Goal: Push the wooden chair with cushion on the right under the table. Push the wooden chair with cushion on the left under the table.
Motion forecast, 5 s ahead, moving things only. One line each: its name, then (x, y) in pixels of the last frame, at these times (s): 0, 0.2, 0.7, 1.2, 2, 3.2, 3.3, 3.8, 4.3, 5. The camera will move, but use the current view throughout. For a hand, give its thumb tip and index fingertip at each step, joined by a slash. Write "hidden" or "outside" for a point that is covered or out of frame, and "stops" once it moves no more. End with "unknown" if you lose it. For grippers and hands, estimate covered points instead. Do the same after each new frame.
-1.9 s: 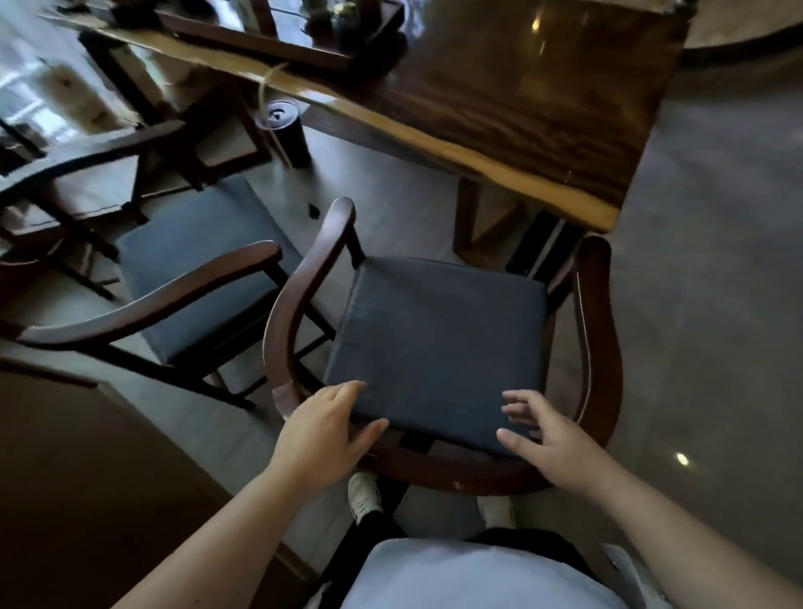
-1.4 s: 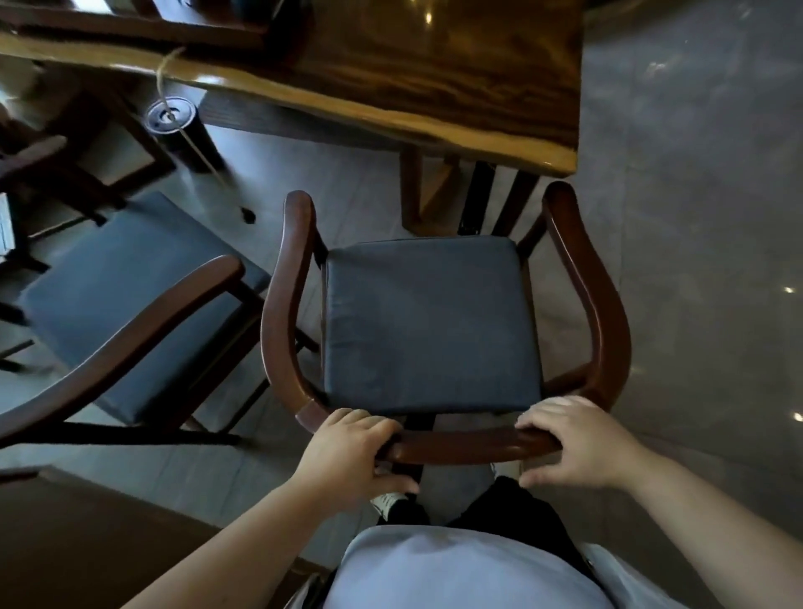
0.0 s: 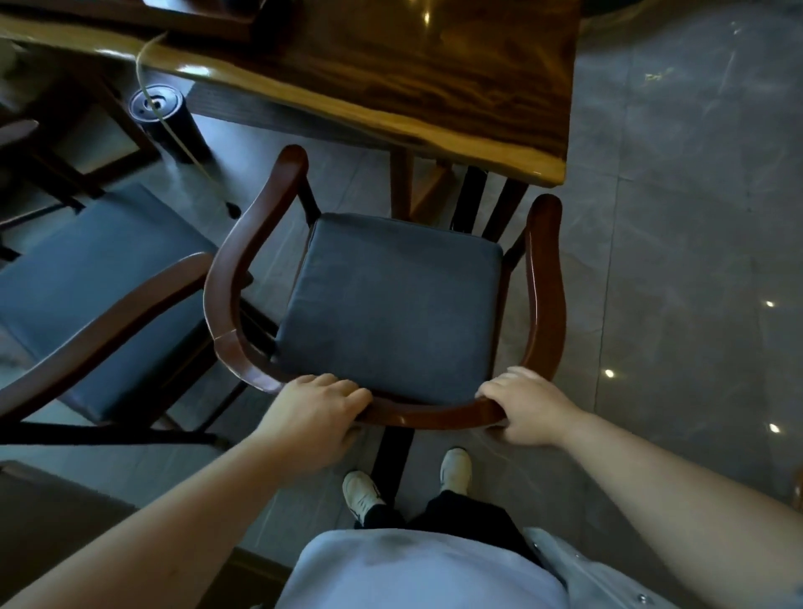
wooden armchair with blue-grey cushion: (391, 310) (395, 311) (397, 312) (403, 314) (397, 302) (375, 268) stops
wooden armchair with blue-grey cushion: (107, 299) (107, 299) (107, 299) (107, 299) (107, 299) (107, 299) (107, 299) (107, 299) (122, 293) (131, 291)
left hand: (360, 429)/(359, 409) (370, 430)/(372, 413) (383, 420)/(389, 411) (396, 435)/(398, 403) (318, 374)/(320, 366) (221, 353)/(225, 326) (191, 351)/(189, 324) (21, 402)/(11, 380) outside outside
right hand: (489, 429)/(475, 406) (523, 407)/(508, 382) (526, 417)/(516, 393) (519, 428)/(494, 388) (403, 415)/(404, 396) (276, 365)/(294, 321) (249, 350)/(260, 309) (135, 339)/(120, 309) outside outside

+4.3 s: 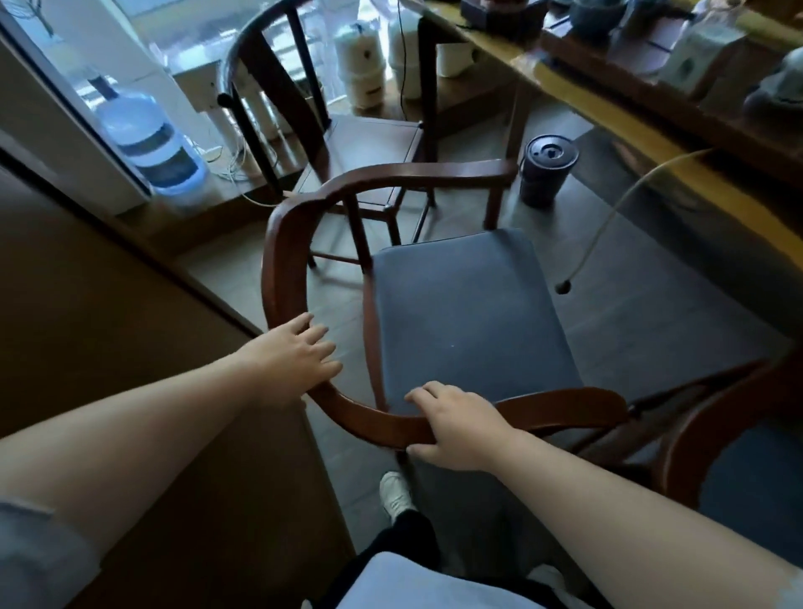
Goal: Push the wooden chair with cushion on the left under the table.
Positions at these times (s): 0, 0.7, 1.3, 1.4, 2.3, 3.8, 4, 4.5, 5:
wooden armchair with blue-grey cushion: (464, 326) (464, 322) (499, 332) (507, 330) (507, 320) (525, 297) (528, 297) (534, 279) (542, 283)
left hand: (310, 390)/(341, 358) (288, 327)/(299, 323) (391, 395)/(395, 386) (417, 402)/(418, 396) (381, 356)/(409, 330) (405, 309)/(404, 293) (413, 298)/(409, 285) (413, 263)/(411, 254) (423, 291)/(434, 268)
right hand: (407, 446)/(408, 394) (338, 429)/(365, 419) (485, 487)/(498, 456) (519, 492)/(530, 455) (423, 432)/(449, 405) (472, 375)/(481, 375) (480, 373)/(487, 371) (458, 337)/(473, 340) (496, 367)/(514, 355)

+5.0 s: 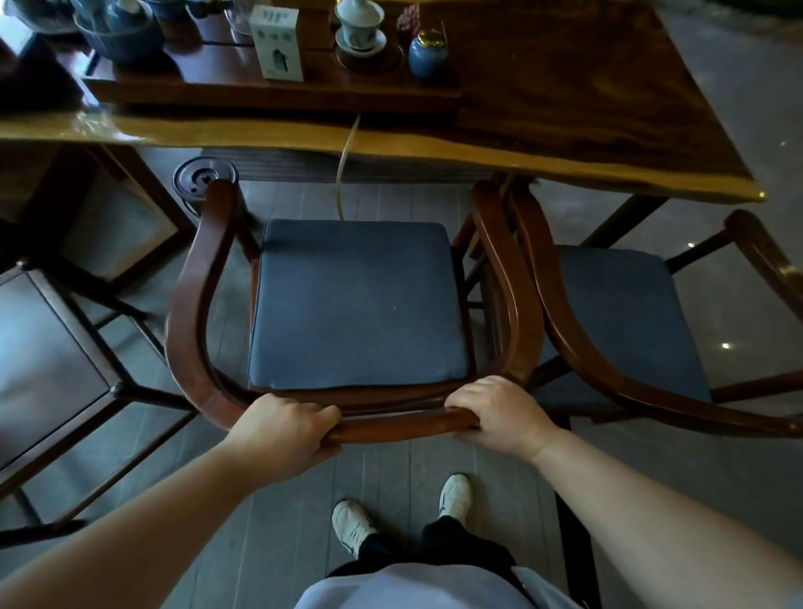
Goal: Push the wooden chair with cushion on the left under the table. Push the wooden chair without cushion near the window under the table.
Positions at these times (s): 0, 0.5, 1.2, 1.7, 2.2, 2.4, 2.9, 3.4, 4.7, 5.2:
wooden armchair with blue-grey cushion: (358, 308) (351, 306) (353, 301) (280, 297) stops
wooden chair without cushion: (38, 370) (38, 370) (38, 370) (38, 370) (38, 370) (38, 370) (38, 370) (38, 370) (46, 376) (77, 360)
left hand: (325, 460)/(313, 434) (297, 452)/(282, 431) (315, 451)/(304, 421) (320, 420)/(298, 381) outside outside outside outside outside outside
right hand: (450, 433)/(449, 409) (417, 443)/(418, 413) (438, 427)/(437, 404) (365, 400)/(355, 355) (70, 413)/(67, 355) outside outside outside outside outside

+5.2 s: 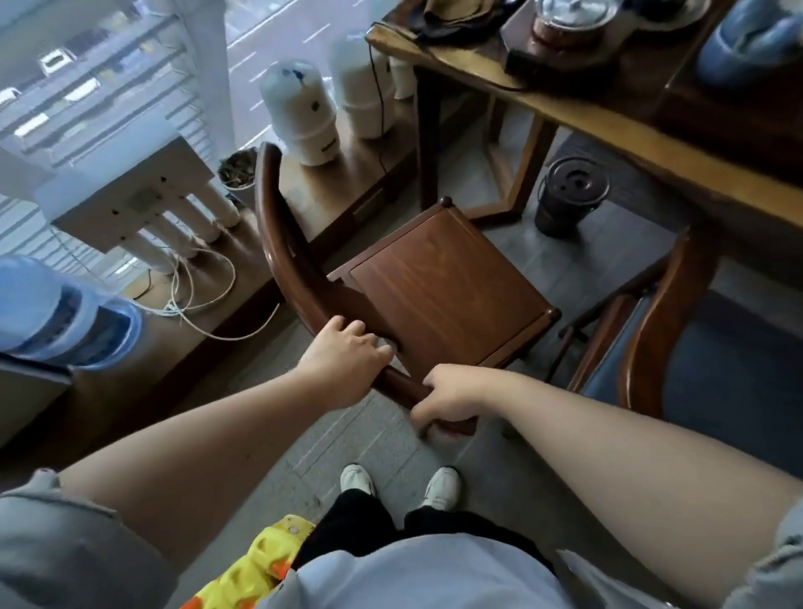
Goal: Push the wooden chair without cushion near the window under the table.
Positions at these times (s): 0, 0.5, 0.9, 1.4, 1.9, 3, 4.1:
wooden chair without cushion: (433, 295) (453, 300) (452, 299) (454, 295) (455, 286) (478, 281) (488, 280)
left hand: (374, 373)/(380, 356) (448, 406)/(447, 372) (332, 335)/(352, 296) (314, 277)/(324, 270) (314, 249)/(319, 249) (363, 269)/(365, 265) (381, 278)/(385, 260)
right hand: (419, 424)/(426, 420) (476, 426)/(494, 411) (387, 381)/(417, 363) (371, 350)/(388, 348) (370, 333)/(388, 329) (440, 340)/(458, 339) (437, 328)/(471, 313)

